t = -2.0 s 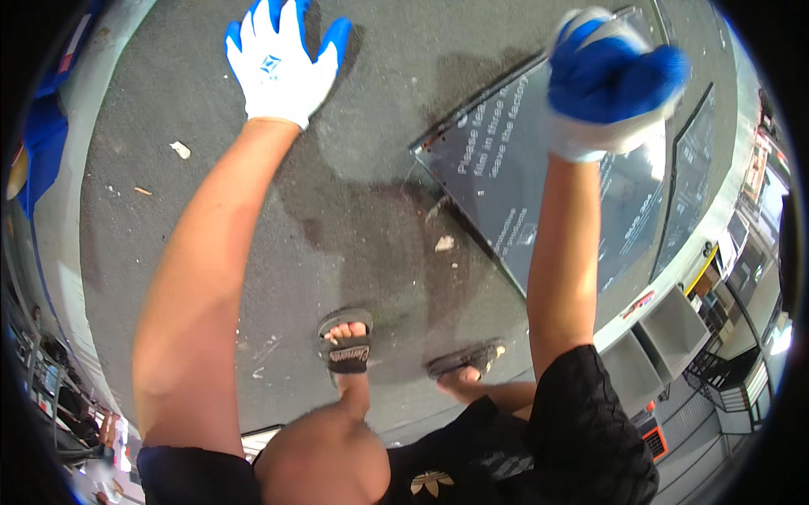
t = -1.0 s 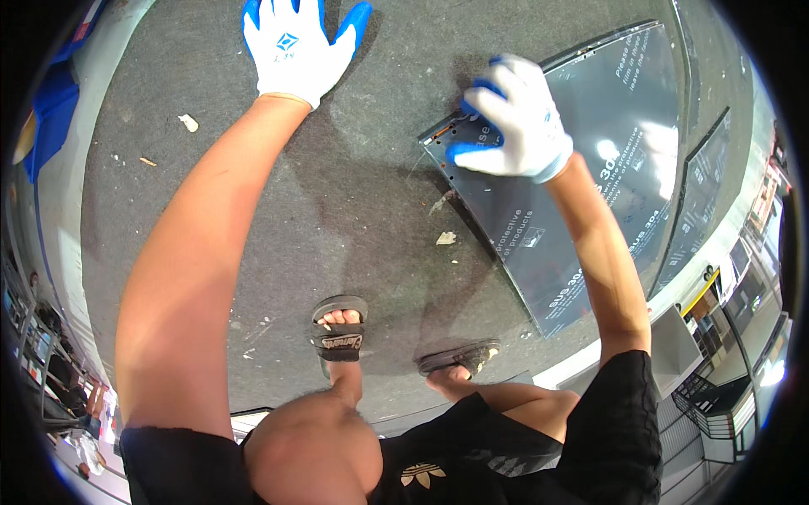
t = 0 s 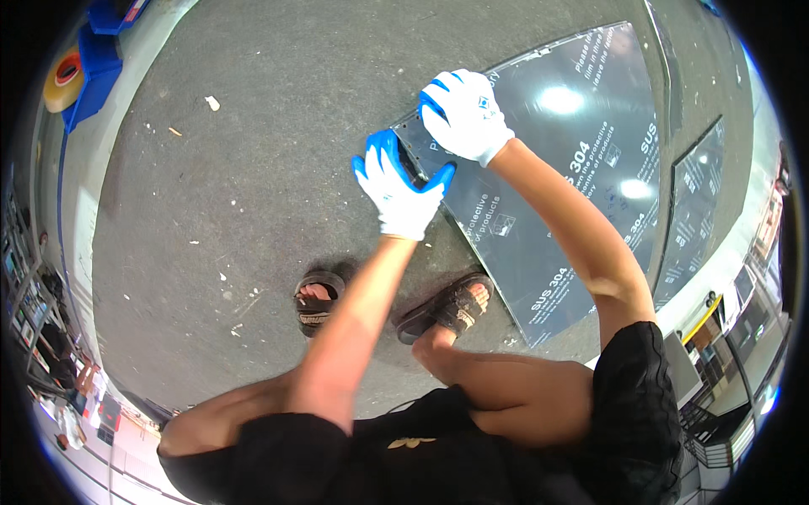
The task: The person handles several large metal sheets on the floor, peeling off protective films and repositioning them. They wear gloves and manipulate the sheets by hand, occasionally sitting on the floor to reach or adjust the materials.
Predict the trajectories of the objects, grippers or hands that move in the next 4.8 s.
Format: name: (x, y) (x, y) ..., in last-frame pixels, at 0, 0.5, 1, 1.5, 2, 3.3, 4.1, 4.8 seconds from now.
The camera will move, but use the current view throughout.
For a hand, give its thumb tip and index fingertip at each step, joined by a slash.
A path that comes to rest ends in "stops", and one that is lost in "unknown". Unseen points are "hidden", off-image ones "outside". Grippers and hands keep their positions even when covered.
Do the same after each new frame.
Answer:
left hand: (448, 165)/(390, 125) (442, 148)/(393, 128) (427, 160)/(402, 137) (465, 166)/(417, 120) (470, 158)/(424, 120) (443, 151)/(416, 128) (440, 165)/(414, 157) (421, 153)/(405, 147)
right hand: (424, 113)/(429, 102) (433, 125)/(436, 110) (429, 162)/(432, 121) (467, 78)/(483, 36) (454, 74)/(470, 27) (464, 70)/(471, 38) (440, 173)/(438, 123) (429, 157)/(433, 127)

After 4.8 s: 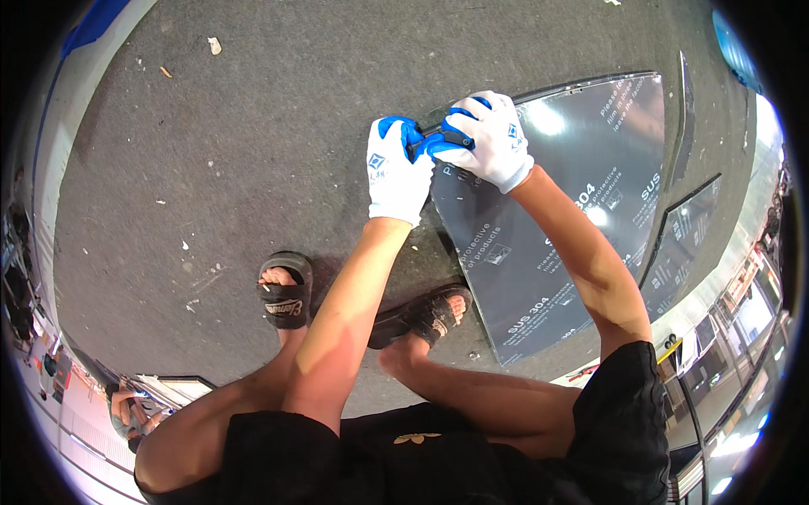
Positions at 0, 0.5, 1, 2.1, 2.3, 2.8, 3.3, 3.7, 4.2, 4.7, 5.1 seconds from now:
left hand: (429, 149)/(414, 139) (428, 150)/(409, 130) (433, 143)/(399, 105) (386, 164)/(369, 130) (381, 160)/(366, 130) (352, 92)/(350, 71) outside outside outside (508, 0)/outside (516, 0)/outside
right hand: (437, 155)/(449, 124) (439, 155)/(447, 132) (496, 89)/(491, 71) (486, 97)/(496, 46) (386, 130)/(393, 66) (391, 157)/(405, 113) (558, 104)/(554, 100) (668, 88)/(653, 89) (678, 95)/(675, 99) (711, 84)/(722, 102) (672, 61)/(685, 77)

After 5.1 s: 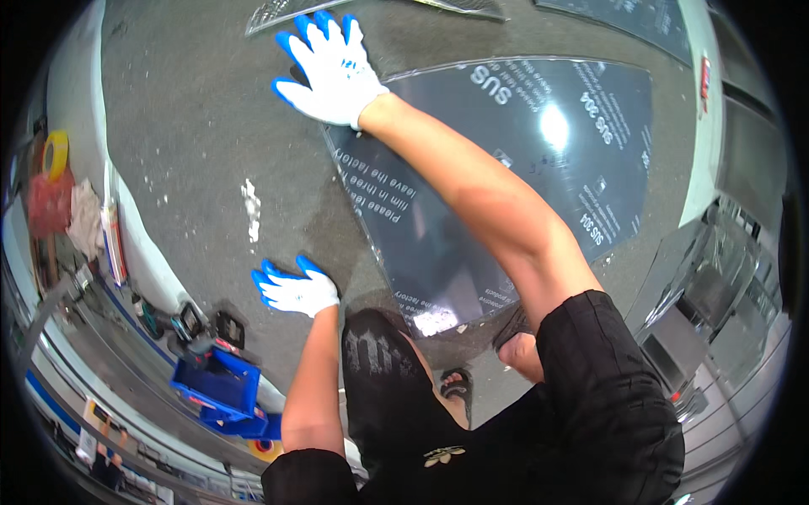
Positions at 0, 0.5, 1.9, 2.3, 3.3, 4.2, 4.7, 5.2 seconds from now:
left hand: (298, 255)/(264, 263) (295, 254)/(261, 262) (464, 74)/(448, 45) (456, 75)/(441, 45) (440, 71)/(428, 42) (433, 42)/(412, 23) (417, 35)/(387, 15) (193, 297)/(193, 296)
right hand: (272, 87)/(284, 28) (410, 19)/outside (563, 5)/outside (605, 2)/outside (636, 49)/(644, 51) (636, 135)/(651, 129) (632, 201)/(642, 210) (615, 222)/(634, 226)

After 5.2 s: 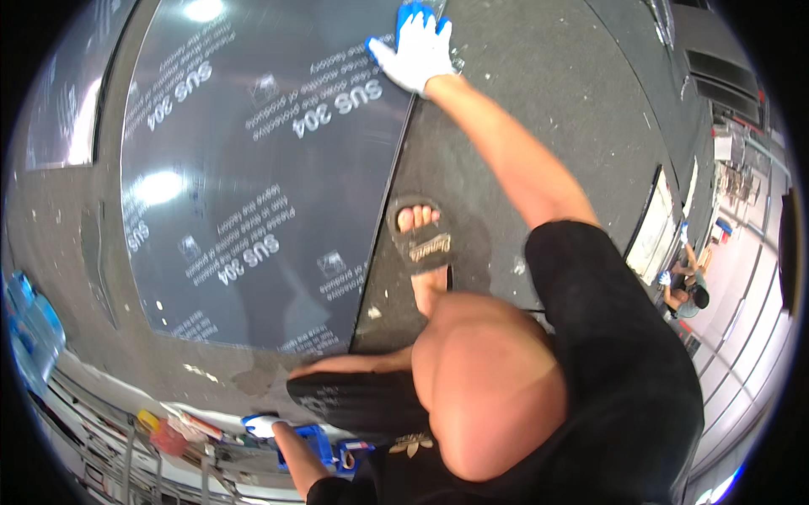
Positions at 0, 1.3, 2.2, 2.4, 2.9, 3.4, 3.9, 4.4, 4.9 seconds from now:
left hand: (242, 418)/(249, 415) (350, 344)/(345, 339) unknown
right hand: (375, 38)/outside (327, 334)/(292, 322) (320, 340)/(298, 335) (320, 341)/(300, 335) (295, 343)/(278, 336) (287, 294)/(265, 284) (320, 269)/(308, 242) stops

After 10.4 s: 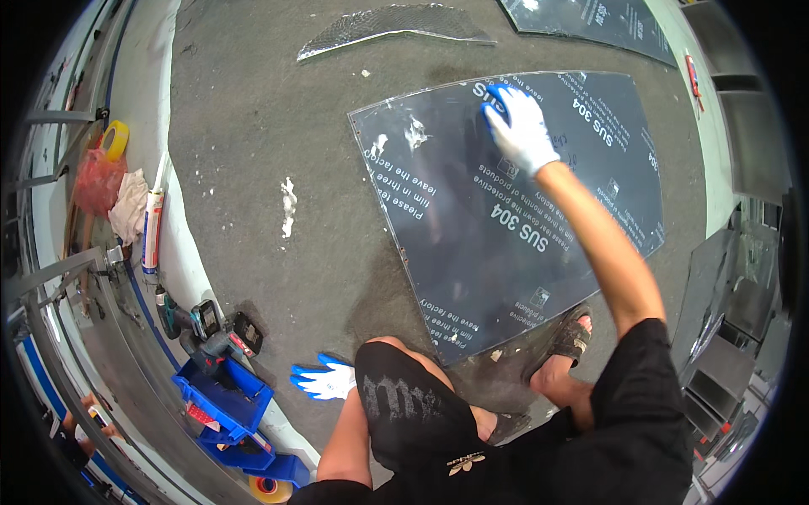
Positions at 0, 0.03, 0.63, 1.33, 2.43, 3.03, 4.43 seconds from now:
left hand: (318, 371)/(315, 384) (319, 371)/(317, 384) (287, 346)/(284, 354) (529, 108)/(516, 102) (542, 111)/(527, 98) (540, 112)/(525, 105) (558, 143)/(555, 140)
right hand: (472, 123)/(482, 98) (486, 122)/(493, 98) (611, 201)/(606, 220) (711, 244)/(704, 237) (636, 177)/(627, 187) (638, 178)/(627, 188) (694, 133)/(684, 143)

